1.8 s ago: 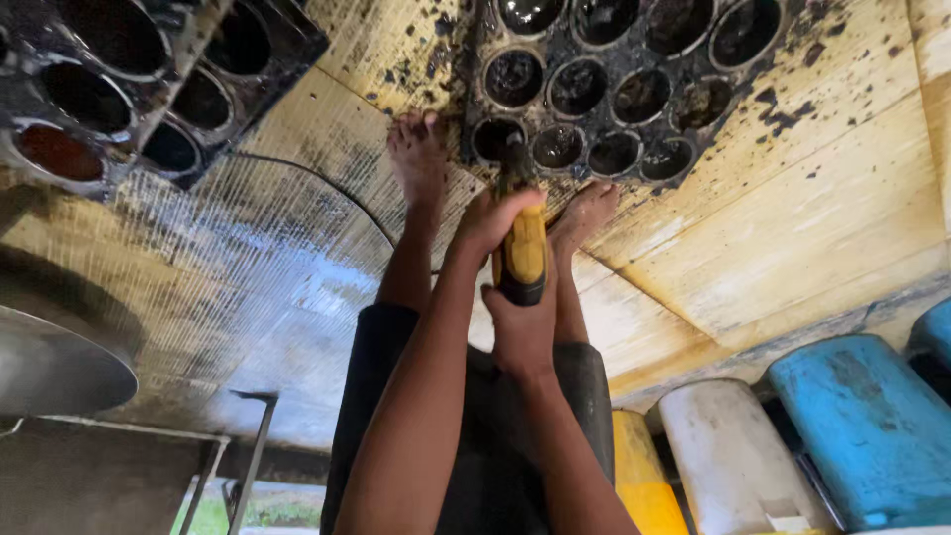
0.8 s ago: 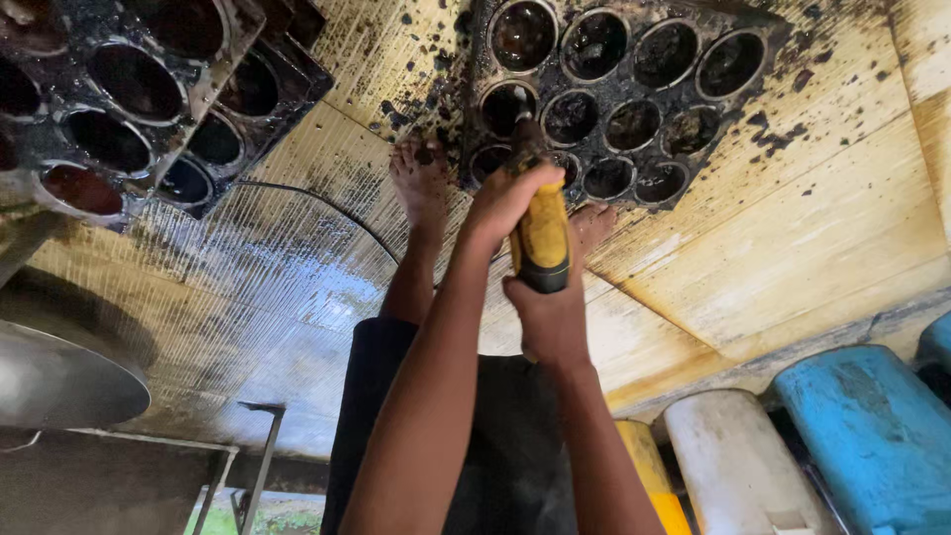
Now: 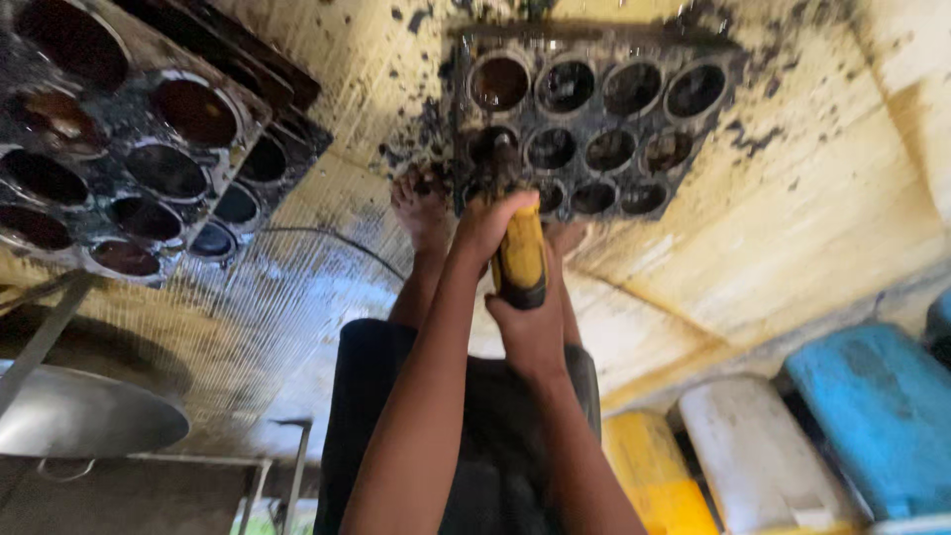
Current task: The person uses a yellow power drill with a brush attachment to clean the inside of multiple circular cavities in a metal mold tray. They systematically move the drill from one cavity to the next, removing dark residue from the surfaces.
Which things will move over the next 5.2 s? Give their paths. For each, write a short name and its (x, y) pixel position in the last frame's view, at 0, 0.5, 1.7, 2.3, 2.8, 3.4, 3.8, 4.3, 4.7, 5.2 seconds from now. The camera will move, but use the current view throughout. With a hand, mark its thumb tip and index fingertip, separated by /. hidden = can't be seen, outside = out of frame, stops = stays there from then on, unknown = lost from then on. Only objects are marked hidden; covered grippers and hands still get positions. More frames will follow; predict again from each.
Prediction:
yellow power drill: (519, 245) (575, 250) (637, 274) (639, 263) (678, 286) (691, 265) (701, 257) (748, 230) (732, 210) (742, 207)
left hand: (529, 198)/(531, 206) (587, 193)/(578, 202) (647, 225)/(627, 229) (654, 208)/(625, 212) (701, 222)/(676, 224) (712, 211)/(685, 219) (709, 210)/(678, 219) (768, 175)/(736, 184) (750, 146)/(720, 160) (751, 146)/(718, 163)
right hand: (487, 297)/(532, 233) (550, 302)/(574, 246) (606, 323)/(622, 287) (615, 305)/(637, 266) (649, 332)/(666, 297) (661, 308)/(670, 289) (675, 299)/(676, 289) (717, 293)/(714, 280) (702, 249)/(710, 228) (715, 255)/(707, 247)

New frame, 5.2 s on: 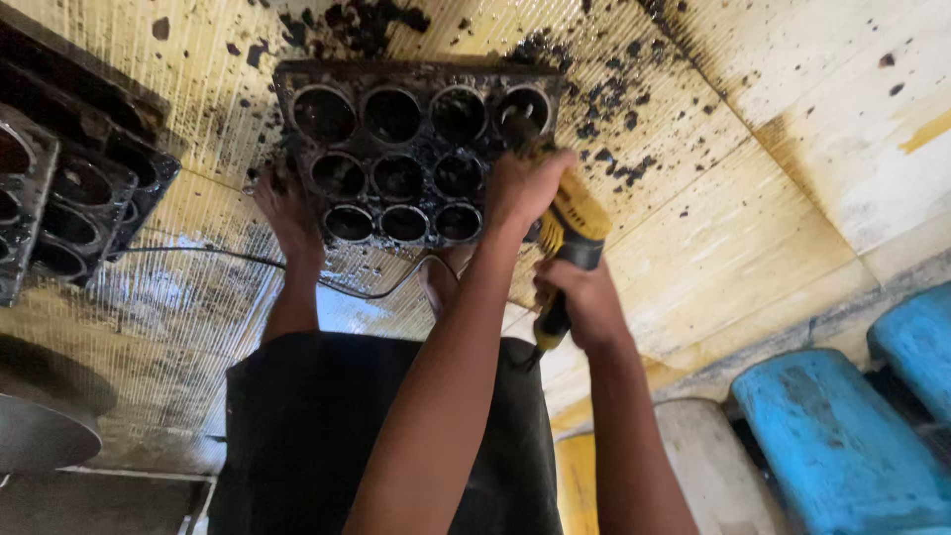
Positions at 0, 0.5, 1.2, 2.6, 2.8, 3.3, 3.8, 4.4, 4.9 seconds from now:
yellow power drill: (571, 215) (557, 232) (579, 219) (471, 232) (444, 225) (426, 215) (423, 219) (355, 212) (383, 212)
left hand: (573, 157)/(557, 174) (580, 176)/(552, 192) (585, 168)/(567, 191) (475, 184)/(478, 195) (435, 167)/(444, 182) (430, 153)/(431, 167) (427, 145)/(429, 164) (361, 154)/(378, 171) (391, 144)/(388, 172)
right hand: (541, 265)/(540, 257) (523, 272)/(525, 265) (549, 257)/(550, 256) (442, 298)/(473, 222) (421, 286)/(436, 210) (380, 266)/(407, 231) (383, 262)/(403, 237) (316, 277)/(352, 208) (332, 269)/(331, 242)

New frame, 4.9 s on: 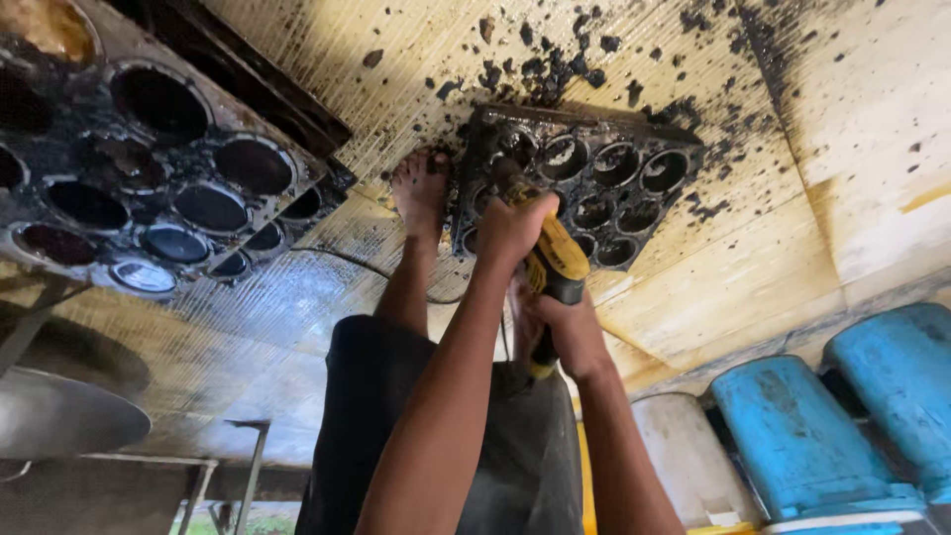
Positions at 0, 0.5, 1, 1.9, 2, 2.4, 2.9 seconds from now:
yellow power drill: (551, 253) (596, 218) (715, 327) (691, 431) (688, 424) (641, 341) (605, 341)
metal mold tray with brown residue: (134, 160) (138, 165) (161, 204) (561, 248) (573, 237) (586, 249) (586, 249)
left hand: (558, 194)/(532, 210) (234, 216)/(269, 207) (204, 254)/(225, 242) (514, 285)/(529, 273) (528, 276)/(526, 269) (573, 272)/(557, 275) (619, 302)/(604, 303)
right hand: (528, 301)/(521, 276) (603, 264)/(584, 240) (729, 363)/(693, 323) (709, 472)/(679, 428) (701, 464)/(672, 424) (626, 378)/(620, 362) (593, 379)/(600, 348)

